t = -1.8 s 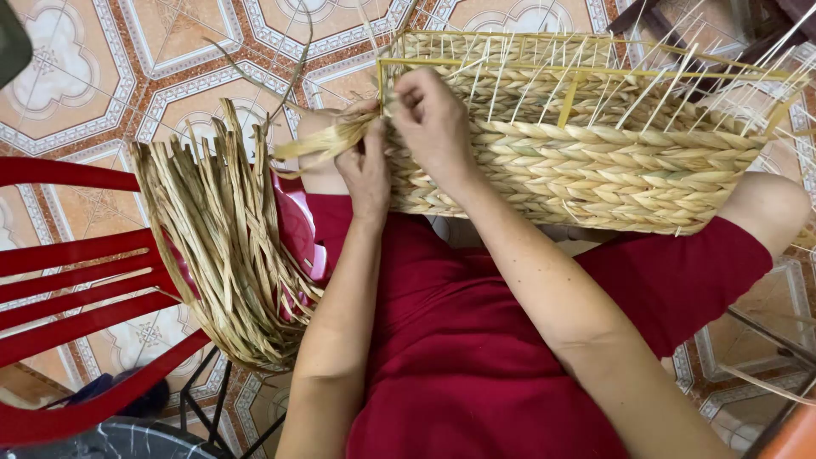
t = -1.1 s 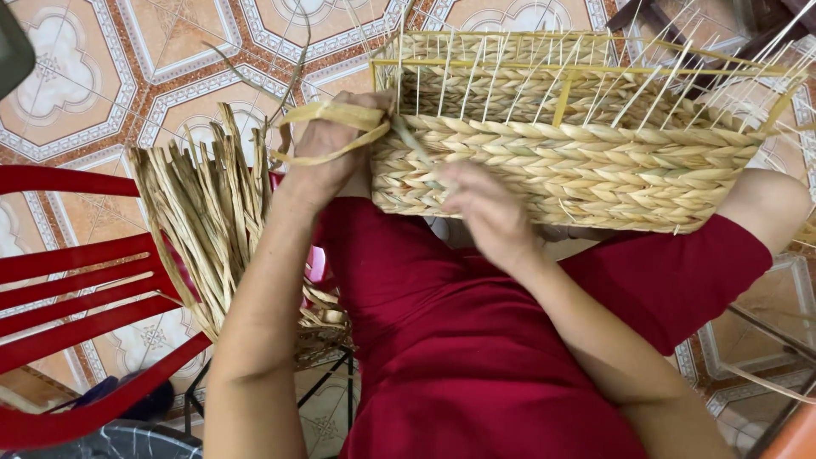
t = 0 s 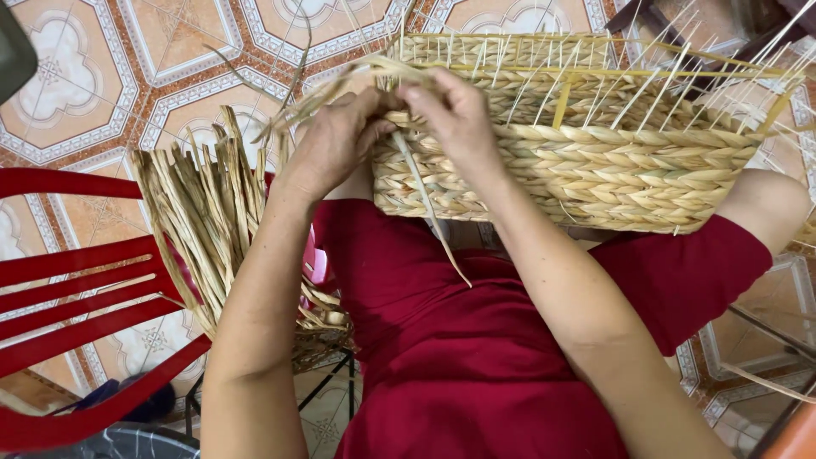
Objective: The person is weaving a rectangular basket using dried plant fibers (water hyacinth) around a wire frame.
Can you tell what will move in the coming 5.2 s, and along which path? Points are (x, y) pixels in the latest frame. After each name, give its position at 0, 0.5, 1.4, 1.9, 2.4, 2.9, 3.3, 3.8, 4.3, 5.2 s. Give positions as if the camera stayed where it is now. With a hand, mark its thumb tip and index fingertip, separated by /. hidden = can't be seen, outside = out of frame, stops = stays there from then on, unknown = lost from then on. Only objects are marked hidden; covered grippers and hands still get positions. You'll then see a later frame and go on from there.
left hand: (392, 124)/(391, 114) (392, 115)/(383, 111) (395, 109)/(395, 108) (407, 121)/(422, 106) (397, 100)/(401, 97) (402, 109)/(401, 111) (410, 103)/(407, 108) (416, 103)/(425, 110) (411, 105)/(406, 88) (420, 117)/(434, 109)
right hand: (407, 94)/(404, 94) (738, 122)/(807, 68) (423, 163)/(415, 157) (436, 145)/(450, 119) (408, 197)/(388, 189) (434, 108)/(425, 96) (417, 127)/(417, 126) (503, 140)/(527, 140) (418, 176)/(446, 121) (539, 90)/(526, 84)

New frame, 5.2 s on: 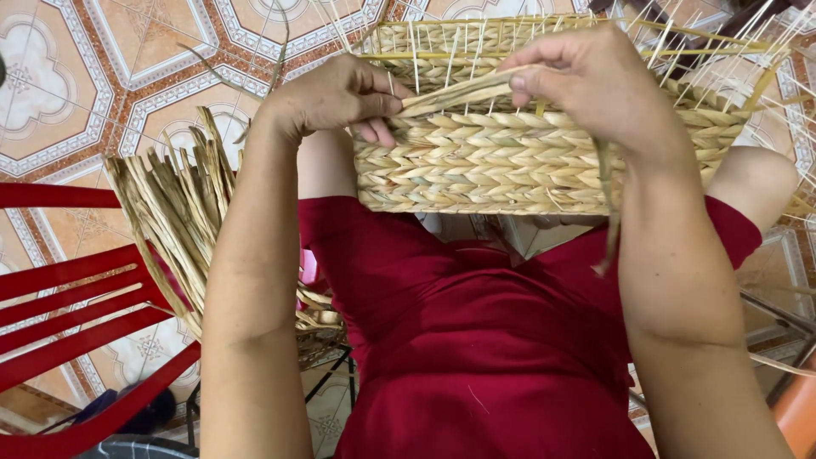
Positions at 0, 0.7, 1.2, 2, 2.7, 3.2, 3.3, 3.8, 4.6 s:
rectangular woven basket on wire frame: (551, 119) (544, 117) (546, 122) (503, 130) (537, 122) stops
long dried water hyacinth strand: hidden hidden hidden (115, 202) (572, 156) (674, 183) (703, 191) (617, 162) (615, 149)
left hand: (399, 107)/(413, 98) (396, 101)/(402, 103) (400, 90)/(406, 84) (134, 223)/(134, 218) (374, 206)/(376, 182) (382, 118)/(375, 100) (391, 108)/(382, 90) (383, 123)/(374, 121) (387, 112)/(373, 113)
right hand: (516, 73)/(504, 67) (414, 125)/(427, 123) (470, 120)/(486, 117) (587, 128)/(587, 118) outside/(797, 127) unknown

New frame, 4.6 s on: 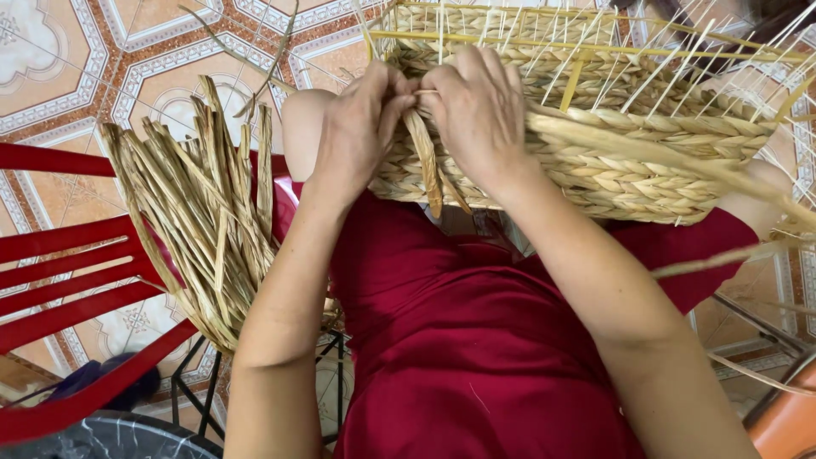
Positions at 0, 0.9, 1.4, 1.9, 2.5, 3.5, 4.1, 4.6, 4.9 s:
long dried water hyacinth strand: (644, 153) (657, 121) (575, 106) (634, 146) (712, 260) (673, 158) (648, 76) (653, 132) (664, 131)
left hand: (411, 97)/(397, 96) (415, 95)/(430, 91) (438, 94)/(422, 92) (423, 95)/(419, 87) (445, 99)/(459, 88) (446, 96)/(456, 93) (455, 97)/(447, 94) (466, 93)/(466, 88) (468, 105)/(466, 99)
right hand: (426, 97)/(440, 88) (457, 112)/(451, 104) (604, 57)/(582, 37) (456, 77)/(450, 55) (486, 144)/(513, 94) (516, 116)/(507, 115) (497, 116)/(489, 92) (480, 134)/(488, 110) (492, 145)/(508, 104)

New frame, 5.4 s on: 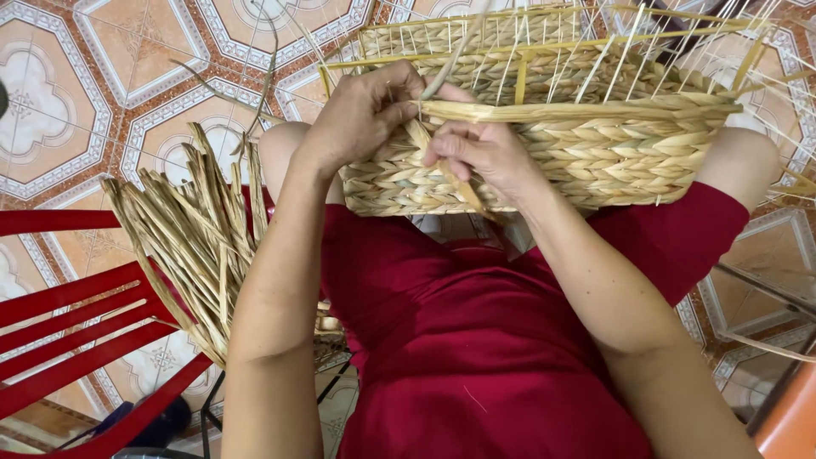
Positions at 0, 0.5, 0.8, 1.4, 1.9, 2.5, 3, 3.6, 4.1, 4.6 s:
long dried water hyacinth strand: (587, 112) (614, 121) (625, 115) (663, 189) (578, 181) (514, 252) (519, 253) (525, 241) (649, 148) (631, 147)
left hand: (416, 110)/(416, 103) (377, 100)/(375, 75) (419, 97)/(417, 84) (444, 105)/(436, 104) (422, 102)/(420, 97) (437, 103)/(436, 98) (447, 108)/(452, 106) (441, 109)/(436, 88) (461, 115)/(462, 109) (446, 107)/(444, 110)
right hand: (436, 134)/(428, 89) (500, 114)/(490, 103) (447, 173)/(459, 153) (491, 97)/(481, 87) (455, 69)/(454, 76) (471, 133)/(463, 108) (484, 138)/(502, 137) (498, 164)/(512, 140) (499, 114)/(492, 108) (474, 92)/(473, 82)

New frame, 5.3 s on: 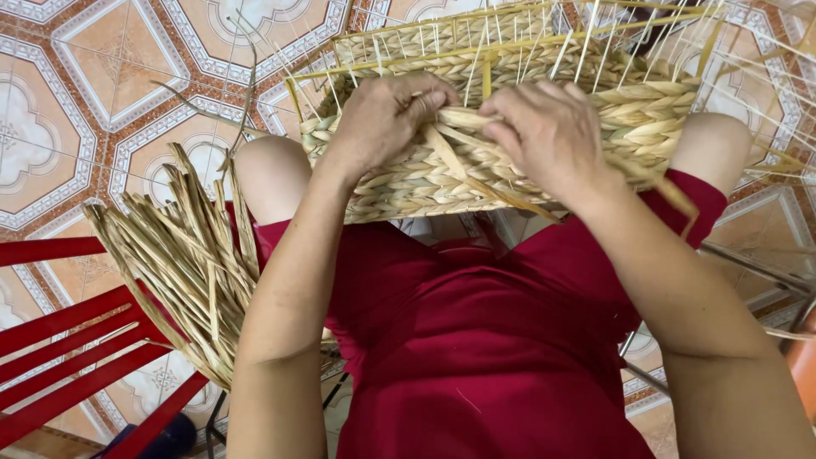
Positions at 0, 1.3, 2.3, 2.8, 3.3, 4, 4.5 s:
long dried water hyacinth strand: (612, 162) (625, 188) (537, 181) (619, 187) (539, 37) (442, 33) (538, 72)
left hand: (442, 103)/(453, 100) (442, 111)/(436, 109) (441, 92)/(447, 84) (464, 114)/(466, 83) (472, 107)/(458, 99) (467, 110)/(460, 90) (456, 99)/(464, 90)
right hand: (479, 135)/(490, 113) (468, 91)/(466, 83) (504, 126)/(514, 113) (493, 142)/(495, 124) (493, 159)/(495, 145) (493, 96)/(492, 78) (532, 67)/(527, 55)

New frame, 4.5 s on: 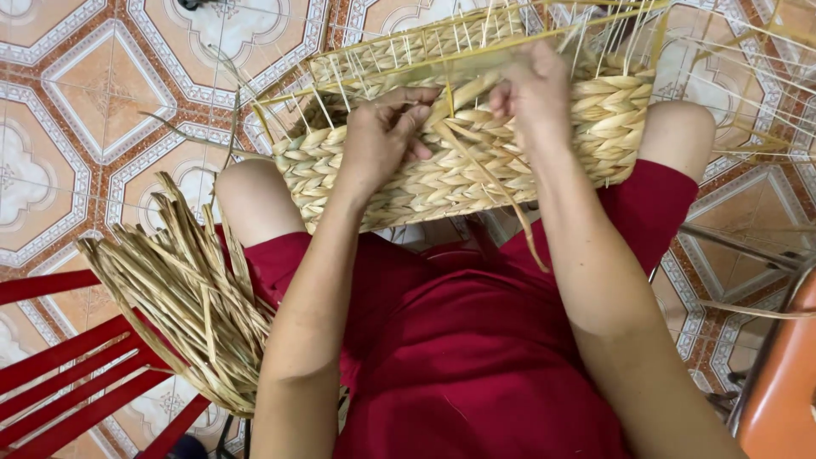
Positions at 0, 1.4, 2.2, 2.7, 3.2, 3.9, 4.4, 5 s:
rectangular woven basket on wire frame: (456, 120) (444, 127) (451, 132) (464, 130) (455, 129) (453, 126) (452, 126) (434, 133)
long dried water hyacinth strand: (510, 74) (517, 138) (593, 148) (606, 136) (607, 136) (600, 140) (604, 142) (585, 144)
left hand: (428, 107)/(436, 97) (278, 170)/(254, 147) (436, 134)/(460, 103) (444, 115)/(468, 99) (435, 111)/(459, 96) (438, 115)/(455, 100) (441, 105)/(452, 102) (429, 116)/(440, 107)
right hand: (504, 69)/(498, 58) (569, 150)/(563, 141) (627, 178)/(626, 161) outside (562, 400)/(555, 368) (594, 270)/(593, 256) outside (465, 182)/(488, 153)

